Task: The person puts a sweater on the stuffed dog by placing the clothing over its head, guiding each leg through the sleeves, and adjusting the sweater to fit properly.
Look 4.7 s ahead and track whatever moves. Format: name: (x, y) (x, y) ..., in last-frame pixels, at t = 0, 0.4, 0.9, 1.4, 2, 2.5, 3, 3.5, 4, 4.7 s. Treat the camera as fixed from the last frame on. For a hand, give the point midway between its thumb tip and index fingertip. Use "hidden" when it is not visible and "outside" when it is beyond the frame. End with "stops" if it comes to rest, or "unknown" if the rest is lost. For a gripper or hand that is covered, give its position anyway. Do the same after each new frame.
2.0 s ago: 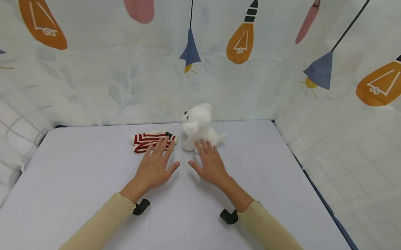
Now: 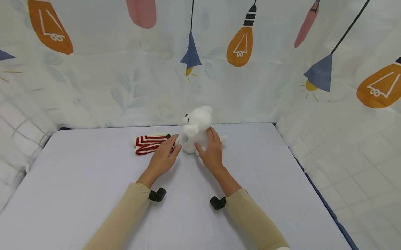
white stuffed dog: (199, 131) (199, 130) (198, 130) (197, 130) (199, 136) (197, 141) (193, 141) (193, 138) stops
left hand: (172, 141) (174, 140) (174, 141) (173, 140) (176, 140) (183, 147) (183, 145) (183, 142) (185, 140) (184, 137)

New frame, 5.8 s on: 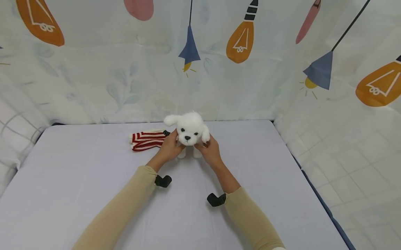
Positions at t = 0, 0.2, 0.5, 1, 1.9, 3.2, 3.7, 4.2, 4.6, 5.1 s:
red and white striped sweater: (152, 140) (152, 140) (152, 140) (154, 141) (153, 150) (167, 168) (166, 166) (169, 167) (172, 167) (186, 171)
left hand: (178, 136) (175, 137) (165, 137) (155, 139) (156, 153) (163, 171) (163, 165) (164, 164) (163, 164) (169, 161)
right hand: (189, 137) (191, 138) (194, 139) (197, 145) (178, 159) (158, 165) (164, 162) (168, 158) (169, 159) (182, 154)

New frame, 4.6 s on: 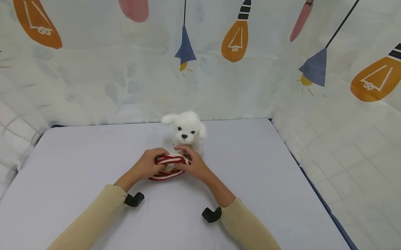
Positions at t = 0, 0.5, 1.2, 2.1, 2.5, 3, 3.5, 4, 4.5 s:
red and white striped sweater: (170, 166) (183, 169) (183, 175) (185, 158) (184, 159) (183, 159) (181, 155) (182, 154) (182, 159)
left hand: (161, 163) (167, 160) (171, 160) (173, 162) (177, 152) (176, 155) (170, 155) (166, 154) (173, 155)
right hand: (167, 158) (180, 153) (174, 166) (180, 153) (178, 154) (176, 155) (178, 158) (181, 159) (177, 159)

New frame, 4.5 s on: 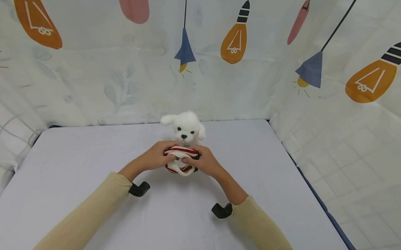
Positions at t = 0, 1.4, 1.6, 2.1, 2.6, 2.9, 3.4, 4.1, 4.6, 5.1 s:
white stuffed dog: (187, 132) (187, 132) (187, 132) (187, 132) (185, 131) (185, 130) (186, 130) (187, 131) (188, 131) (189, 141)
red and white striped sweater: (182, 159) (183, 155) (182, 153) (183, 146) (186, 142) (186, 140) (185, 138) (188, 139) (189, 140) (189, 144)
left hand: (173, 155) (169, 163) (168, 159) (166, 147) (164, 138) (164, 130) (169, 126) (170, 128) (169, 128) (173, 140)
right hand: (176, 159) (183, 162) (182, 156) (185, 145) (188, 133) (188, 131) (187, 129) (192, 129) (192, 130) (193, 139)

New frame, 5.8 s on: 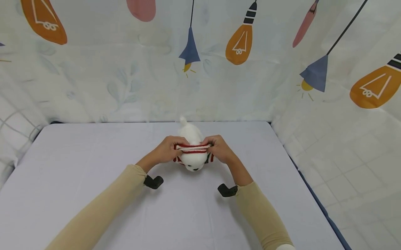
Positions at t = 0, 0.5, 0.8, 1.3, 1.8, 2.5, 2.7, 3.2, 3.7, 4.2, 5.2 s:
white stuffed dog: (192, 147) (189, 144) (189, 148) (187, 147) (188, 144) (188, 141) (187, 140) (185, 134) (190, 137) stops
red and white striped sweater: (194, 149) (189, 140) (189, 145) (186, 140) (176, 156) (187, 154) (186, 153) (186, 138) (189, 132) (191, 133) (193, 130)
left hand: (179, 151) (175, 140) (174, 148) (172, 143) (171, 144) (170, 139) (169, 140) (168, 134) (170, 137) (166, 136) (173, 141)
right hand: (197, 151) (193, 140) (191, 148) (191, 144) (193, 142) (190, 146) (190, 146) (191, 138) (193, 139) (195, 138) (197, 135)

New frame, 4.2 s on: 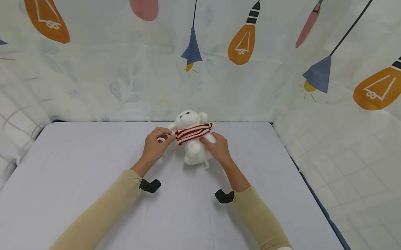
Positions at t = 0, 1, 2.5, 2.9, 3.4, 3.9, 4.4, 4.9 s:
white stuffed dog: (193, 138) (193, 137) (192, 148) stops
red and white striped sweater: (192, 133) (194, 130) (185, 135) (183, 136) (184, 142) (188, 141) (191, 141) (194, 142)
left hand: (167, 136) (175, 141) (168, 138) (167, 137) (170, 142) (175, 147) (176, 149) (174, 146)
right hand: (196, 138) (198, 135) (178, 146) (174, 150) (178, 148) (183, 152) (182, 150) (192, 150)

